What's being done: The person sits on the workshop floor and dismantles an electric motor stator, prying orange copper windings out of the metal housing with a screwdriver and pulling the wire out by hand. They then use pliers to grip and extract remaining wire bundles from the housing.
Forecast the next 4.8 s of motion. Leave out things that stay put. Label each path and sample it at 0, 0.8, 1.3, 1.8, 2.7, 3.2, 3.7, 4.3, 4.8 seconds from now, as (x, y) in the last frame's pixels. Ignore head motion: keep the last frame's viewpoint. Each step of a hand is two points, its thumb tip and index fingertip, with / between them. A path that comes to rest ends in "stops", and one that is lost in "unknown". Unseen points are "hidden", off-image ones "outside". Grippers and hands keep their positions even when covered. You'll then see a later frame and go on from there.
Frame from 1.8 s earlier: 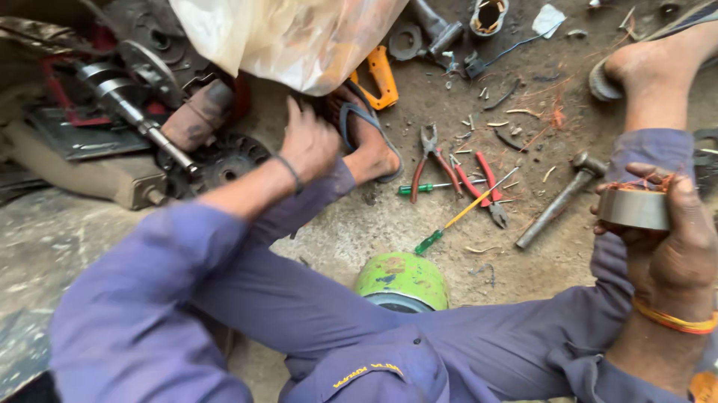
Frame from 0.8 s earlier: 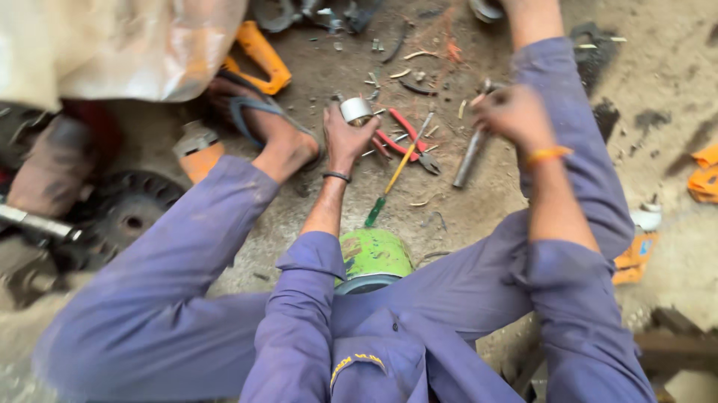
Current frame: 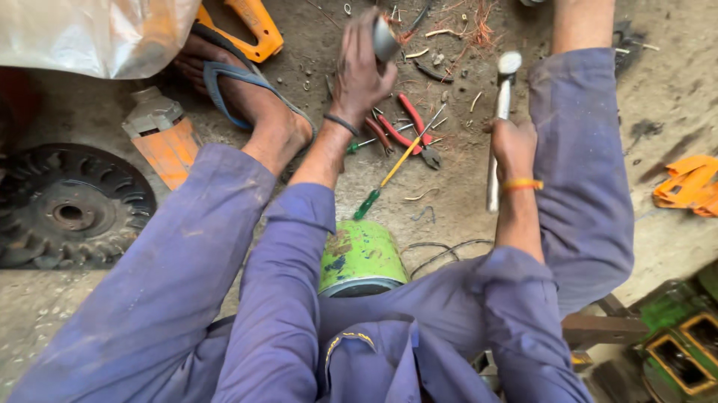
metal motor stator with copper windings: (385, 39) (388, 28) (389, 27) (388, 22) (393, 28) (393, 27) (394, 25) (452, 63) (456, 217)
steel hammer: (501, 118) hidden hidden (584, 132) (451, 60) (462, 123) (710, 194) (584, 114) (635, 228)
left hand: (392, 58)/outside (398, 45)/outside (403, 43)/outside (402, 36)/outside (404, 47)/outside unknown
right hand: (493, 116)/(493, 124) (654, 42)/(660, 44) (712, 82)/(705, 83) (613, 72)/(606, 78) (427, 92)/(434, 103) (461, 19)/(470, 37) outside (506, 139)/(516, 112) (472, 246)/(500, 183)

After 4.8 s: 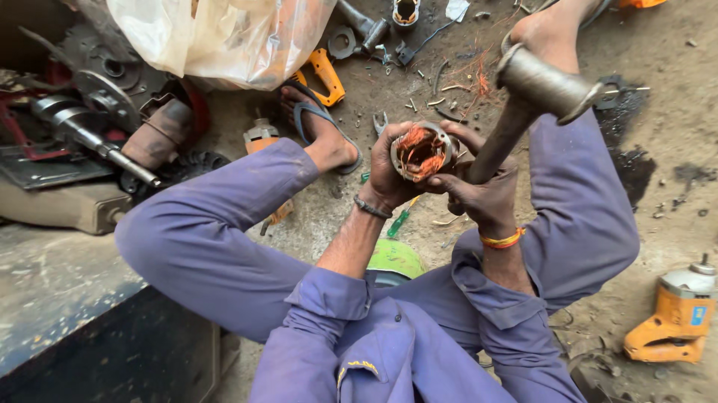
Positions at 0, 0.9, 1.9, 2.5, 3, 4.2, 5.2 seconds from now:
metal motor stator with copper windings: (422, 152) (392, 175) (385, 177) (440, 155) (523, 106) (526, 114) (535, 144)
steel hammer: (518, 118) (473, 130) (499, 107) (490, 119) stops
long screwdriver with yellow shaft and green handle: (404, 213) (404, 213) (404, 213) (404, 213) (427, 188) (523, 157) (533, 176)
left hand: (406, 120)/(445, 130) (371, 152)/(401, 159) (370, 145)/(404, 159) (394, 169)/(389, 168) (415, 216)/(409, 216) (449, 220)/(446, 202) (453, 235)/(454, 211)
right hand: (437, 178)/(451, 128) (414, 191)/(415, 158) (483, 134)/(501, 132) (449, 123)/(428, 128) (555, 119)/(513, 99) (576, 124)/(511, 107) (589, 137)/(508, 133)

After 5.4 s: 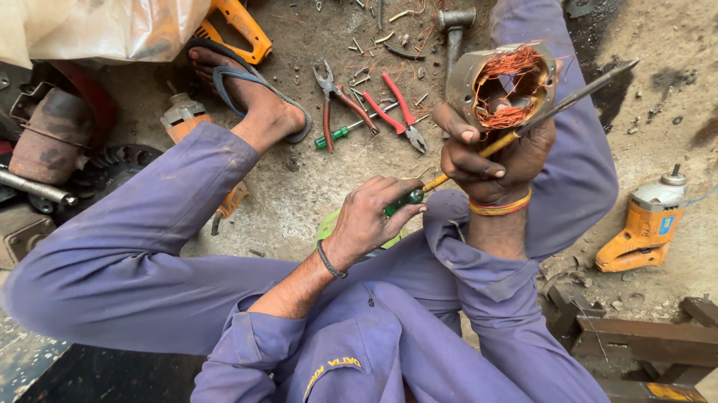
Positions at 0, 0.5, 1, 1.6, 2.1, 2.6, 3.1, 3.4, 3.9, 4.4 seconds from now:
metal motor stator with copper windings: (505, 88) (484, 92) (469, 92) (442, 72) (503, 37) (436, 81) (390, 111) stops
long screwdriver with yellow shaft and green handle: (499, 144) (495, 150) (503, 159) (430, 161) (436, 185) hidden (83, 379) outside (136, 268) (183, 170)
left hand: (423, 211)/(420, 184) (418, 209)/(414, 179) (419, 208)/(415, 181) (415, 189)/(417, 182) (392, 199)/(386, 178) (275, 155)/(251, 139) (187, 66)/(229, 96) (202, 64)/(226, 97) (318, 102)/(347, 101) (327, 133)/(321, 118)
right hand: (551, 90)/(478, 120) (553, 76)/(460, 99) (541, 86)/(453, 100) (499, 81)/(429, 81) (540, 42)/(488, 37) (345, 107)/(341, 101) (295, 178)/(307, 198) (302, 170)/(315, 192) (334, 92)/(320, 110) (413, 63)/(447, 37)

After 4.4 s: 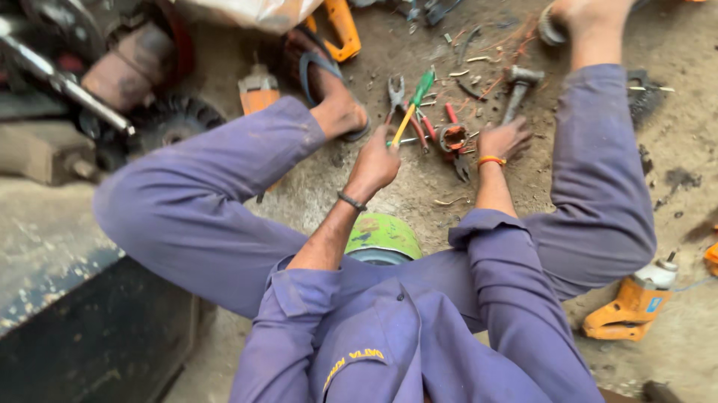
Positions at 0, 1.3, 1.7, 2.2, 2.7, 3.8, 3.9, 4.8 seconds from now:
long screwdriver with yellow shaft and green handle: (404, 123) (409, 121) (404, 113) (457, 148) (568, 114) (411, 101) (417, 102) (370, 62)
pliers with worn brownish-red handles: (397, 104) (455, 99) (474, 91) (402, 120) stops
left hand: (397, 142)/(394, 127) (404, 135)/(408, 150) (395, 132)/(394, 161) (441, 175)/(432, 187) (436, 175)/(449, 165) (336, 106)/(345, 103) (334, 109)/(342, 105) (308, 11)/(325, 34)
right hand: (489, 104)/(527, 91) (471, 128)/(475, 105) (481, 143)/(486, 109) (533, 79)/(489, 73) (611, 85)/(596, 77) (550, 93)/(574, 71) (556, 94)/(572, 75) (482, 84)/(489, 96)

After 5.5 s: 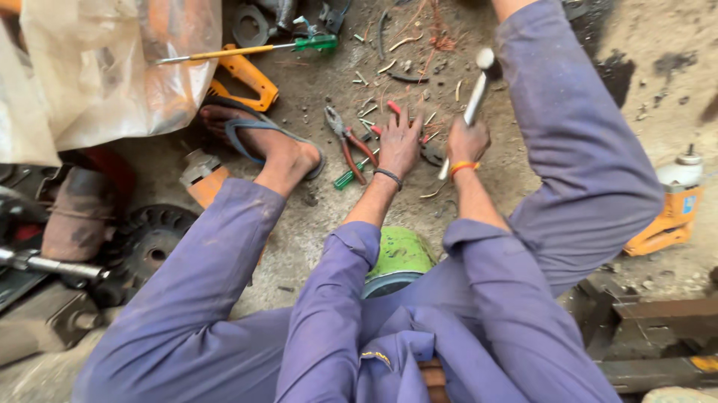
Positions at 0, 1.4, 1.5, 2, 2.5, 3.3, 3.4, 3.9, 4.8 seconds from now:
steel hammer: (473, 103) (484, 157) stops
bunch of loose copper wire: (441, 41) (441, 41) (442, 45) (449, 65) (456, 84) (631, 117) (629, 105) (604, 81) (531, 68)
left hand: (421, 130)/(428, 92) (415, 40)/(394, 20) (425, 38)/(397, 14) (301, 71)/(304, 98) (448, 162)/(464, 133) (421, 120)/(425, 110) (435, 128)/(443, 114) (426, 136)/(419, 129) (424, 110)/(436, 103)
right hand: (460, 100)/(463, 108) (425, 26)/(438, 21) (404, 50)/(412, 47) (384, 50)/(366, 62) (457, 57)/(455, 72) (660, 86)/(638, 119) (670, 72)/(642, 109) (633, 35)/(602, 75) outside/(563, 29)

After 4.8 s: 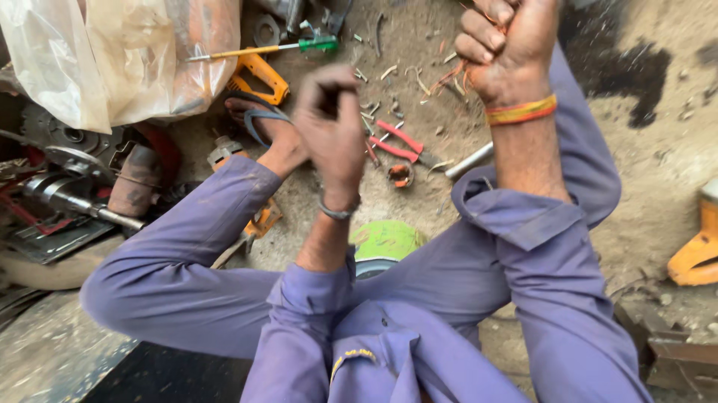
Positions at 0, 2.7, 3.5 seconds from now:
bunch of loose copper wire: (477, 50) (591, 52) (560, 61)
left hand: (362, 89)/(367, 81) (333, 34)/(326, 28) (355, 97)/(358, 94)
right hand: outside/(513, 10) (615, 25)/(580, 58) (591, 32)/(552, 67)

